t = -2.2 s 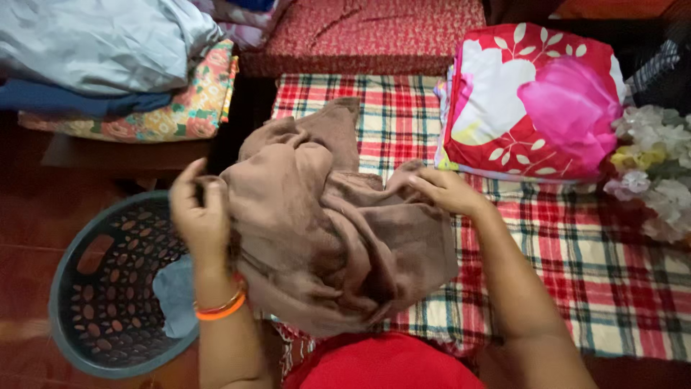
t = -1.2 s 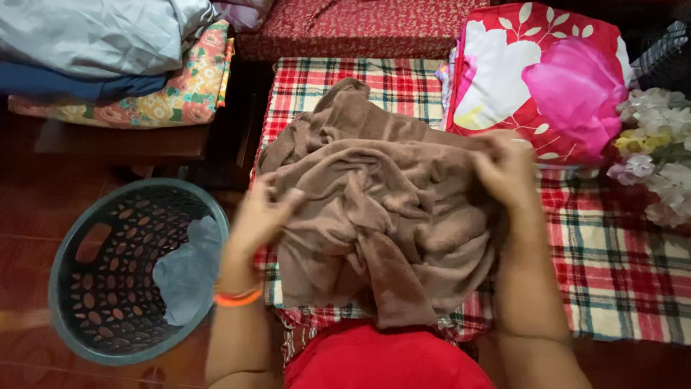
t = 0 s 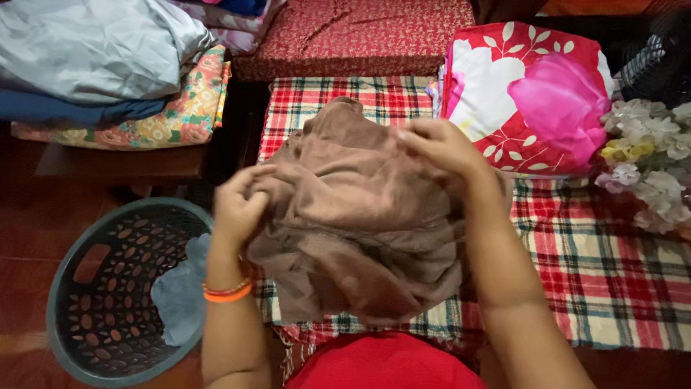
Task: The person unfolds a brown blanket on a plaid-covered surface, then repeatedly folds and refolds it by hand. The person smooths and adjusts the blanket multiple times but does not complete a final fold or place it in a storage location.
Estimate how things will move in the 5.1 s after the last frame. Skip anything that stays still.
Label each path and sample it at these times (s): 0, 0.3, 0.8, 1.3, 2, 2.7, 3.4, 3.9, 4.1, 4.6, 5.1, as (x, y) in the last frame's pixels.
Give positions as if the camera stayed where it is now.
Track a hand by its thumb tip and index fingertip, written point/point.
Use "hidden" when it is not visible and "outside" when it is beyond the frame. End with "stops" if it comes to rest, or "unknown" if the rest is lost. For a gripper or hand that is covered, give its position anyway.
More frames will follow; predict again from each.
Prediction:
brown blanket: (362, 211) (375, 215) (396, 206) (395, 206) (364, 185) (361, 178) (361, 163) (371, 174) (368, 173) (402, 177) (380, 178)
left hand: (260, 188)/(271, 168) (324, 209)/(312, 179) (326, 253)/(337, 227) (342, 223)/(345, 204) (326, 199)/(314, 166) (382, 220)/(389, 191) (167, 137)/(146, 133) (333, 230)/(334, 216) (348, 235)/(356, 207) (234, 212)/(234, 194) (251, 208)/(237, 186)
right hand: (404, 137)/(402, 143) (366, 164)/(370, 157) (530, 131)/(532, 119) (434, 154)/(434, 146) (450, 136)/(475, 95) (385, 220)/(386, 182) (548, 162)/(563, 149) (382, 258)/(376, 195) (368, 218)/(357, 198) (604, 179)/(615, 161) (491, 231)/(480, 166)

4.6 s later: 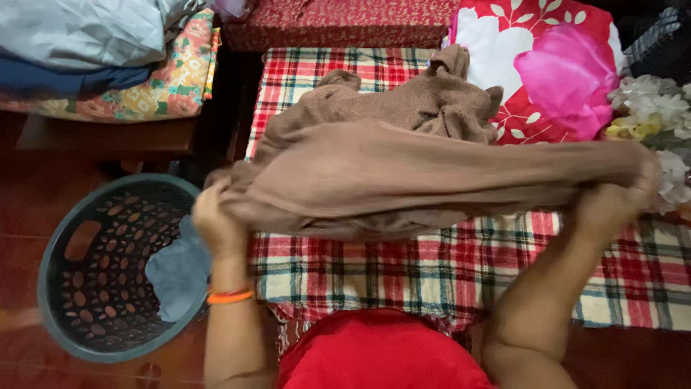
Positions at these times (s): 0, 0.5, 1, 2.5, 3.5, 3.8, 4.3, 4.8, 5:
brown blanket: (399, 162) (376, 163) (379, 176) (395, 157) (392, 150) (391, 152) (395, 148) (400, 170) (400, 173)
left hand: (226, 198)/(225, 179) (242, 194)/(228, 171) (265, 190)/(234, 168) (287, 184)/(287, 185) (379, 199)/(341, 220) (366, 193)/(363, 205) (168, 89)/(198, 77) (302, 146)/(272, 128) (325, 190)/(294, 192)
right hand: (608, 166)/(621, 147) (489, 218)/(480, 151) (520, 190)/(522, 159) (493, 100)/(488, 77) (429, 191)/(450, 130) (437, 186)/(455, 130) (540, 150)/(541, 126) (474, 175)/(481, 153) (417, 197)/(427, 147)

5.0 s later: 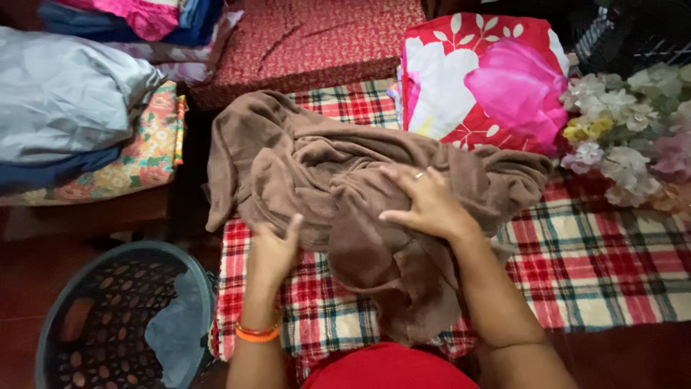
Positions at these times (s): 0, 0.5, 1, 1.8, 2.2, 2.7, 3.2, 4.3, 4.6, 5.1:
brown blanket: (367, 194) (349, 176) (352, 196) (313, 239) (328, 235) (341, 221) (348, 233) (359, 230) (353, 211) (355, 240)
left hand: (301, 223)/(273, 229) (89, 157)/(104, 133) (266, 194)/(229, 189) (155, 260)/(161, 241) (247, 208)/(203, 193) (211, 162)/(200, 140) (318, 247)/(332, 220) (306, 236)/(308, 214) (231, 121)/(231, 96) (371, 180)/(380, 155)
right hand: (384, 215)/(382, 167) (449, 207)/(430, 198) (391, 180)/(390, 147) (417, 281)/(395, 256) (337, 153)/(340, 151) (413, 117)/(413, 100) (392, 111)/(399, 110) (438, 132)/(468, 118) (437, 130)/(461, 116) (392, 155)/(397, 122)

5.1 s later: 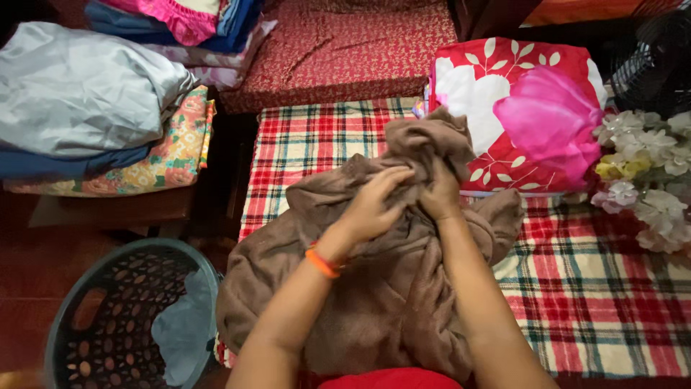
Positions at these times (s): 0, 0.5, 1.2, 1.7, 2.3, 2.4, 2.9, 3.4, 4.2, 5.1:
brown blanket: (373, 259) (374, 252) (361, 251) (361, 222) (372, 249) (371, 247) (377, 234) (365, 220) (351, 206) (356, 199)
left hand: (395, 201)/(407, 176) (324, 209)/(320, 194) (212, 158)/(206, 162) (194, 120)/(196, 115) (283, 203)/(272, 164) (282, 199)/(282, 184) (256, 63)/(263, 55) (313, 236)/(280, 195) (307, 222)/(293, 199) (264, 243)/(248, 220)
right hand: (417, 175)/(425, 142) (439, 162)/(458, 137) (448, 154)/(475, 130) (601, 60)/(639, 42) (466, 203)/(475, 165) (470, 203)/(477, 169) (461, 68)/(476, 31) (438, 200)/(441, 175) (492, 188)/(492, 173) (499, 218)/(504, 202)

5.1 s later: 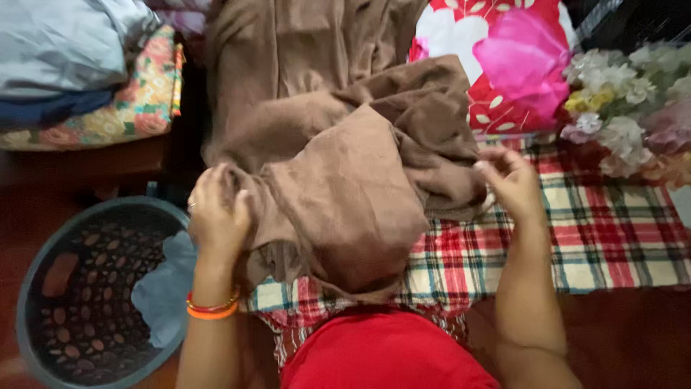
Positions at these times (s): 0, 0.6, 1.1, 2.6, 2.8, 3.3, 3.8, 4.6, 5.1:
left hand: (246, 191)/(228, 166) (341, 236)/(351, 223) (344, 206)/(350, 201) (183, 224)/(198, 184) (191, 203)/(185, 164) (291, 246)/(293, 234) (126, 184)/(100, 169) (370, 246)/(377, 211) (372, 247)/(377, 209)
right hand: (477, 165)/(482, 150) (471, 177)/(468, 166) (486, 191)/(475, 181) (538, 196)/(540, 181) (460, 165)/(470, 141) (532, 234)/(523, 221) (561, 154)/(555, 149) (431, 156)/(438, 148) (543, 149)/(547, 143)

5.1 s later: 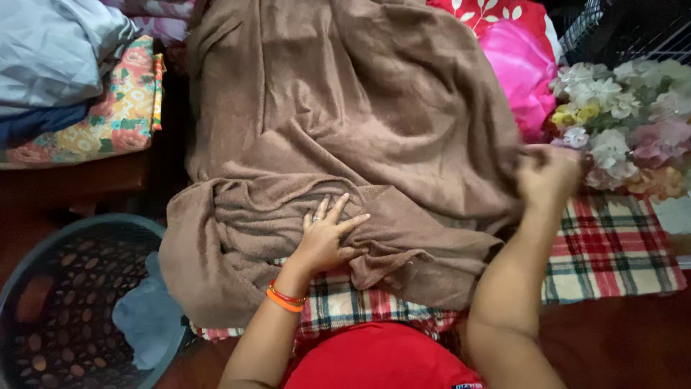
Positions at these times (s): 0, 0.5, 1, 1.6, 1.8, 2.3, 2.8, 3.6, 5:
brown blanket: (340, 151) (352, 160) (354, 161) (362, 162) (360, 157) (368, 157) (340, 160) (369, 148) (366, 162)
left hand: (363, 255)/(367, 218) (363, 217)/(360, 202) (262, 228)/(215, 194) (335, 240)/(345, 212) (271, 214)/(277, 197) (182, 229)/(148, 212) (163, 249)/(157, 228) (326, 285)/(351, 262) (253, 240)/(211, 217)
right hand: (527, 156)/(530, 150) (387, 266)/(360, 209) (536, 178)/(569, 140) (370, 206)/(368, 193) (391, 186)/(396, 181) (452, 163)/(460, 162) (410, 173)/(411, 153) (354, 231)/(349, 222) (394, 176)/(392, 174)

